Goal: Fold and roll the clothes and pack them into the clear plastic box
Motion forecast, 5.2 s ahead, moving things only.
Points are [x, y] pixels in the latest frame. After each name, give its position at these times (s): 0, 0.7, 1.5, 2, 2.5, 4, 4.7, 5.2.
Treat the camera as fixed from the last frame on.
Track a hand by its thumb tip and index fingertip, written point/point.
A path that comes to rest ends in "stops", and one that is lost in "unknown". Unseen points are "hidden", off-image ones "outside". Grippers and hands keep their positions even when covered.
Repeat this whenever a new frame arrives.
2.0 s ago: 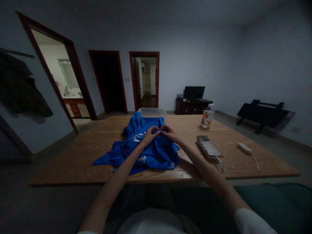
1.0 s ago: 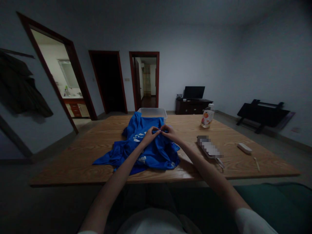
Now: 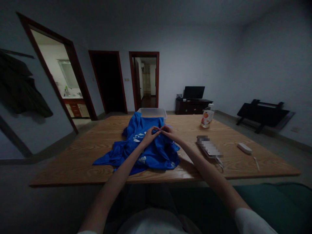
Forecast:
right hand: [161, 131]/[161, 130] [162, 131]/[161, 130] [161, 132]/[161, 130] [161, 131]/[160, 130] [161, 130]/[160, 130] [169, 129]/[165, 127] [164, 130]/[162, 128] [165, 131]/[164, 129]

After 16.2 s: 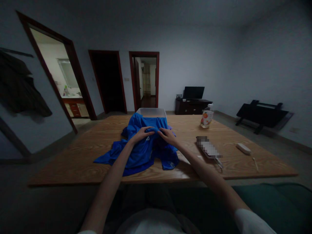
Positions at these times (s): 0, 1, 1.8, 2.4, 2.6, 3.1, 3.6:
right hand: [158, 132]/[158, 133] [158, 135]/[158, 133] [161, 127]/[161, 130] [161, 128]/[162, 129] [162, 127]/[161, 127] [161, 129]/[158, 128] [160, 130]/[158, 128]

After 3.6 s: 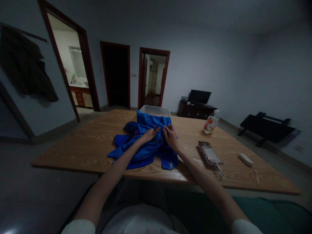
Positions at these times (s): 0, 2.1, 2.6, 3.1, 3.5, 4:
left hand: [160, 128]/[155, 136] [162, 130]/[161, 130] unknown
right hand: [164, 130]/[162, 127] [166, 129]/[164, 129] [160, 132]/[163, 130] [161, 134]/[162, 126] [163, 135]/[160, 126] [163, 136]/[160, 127]

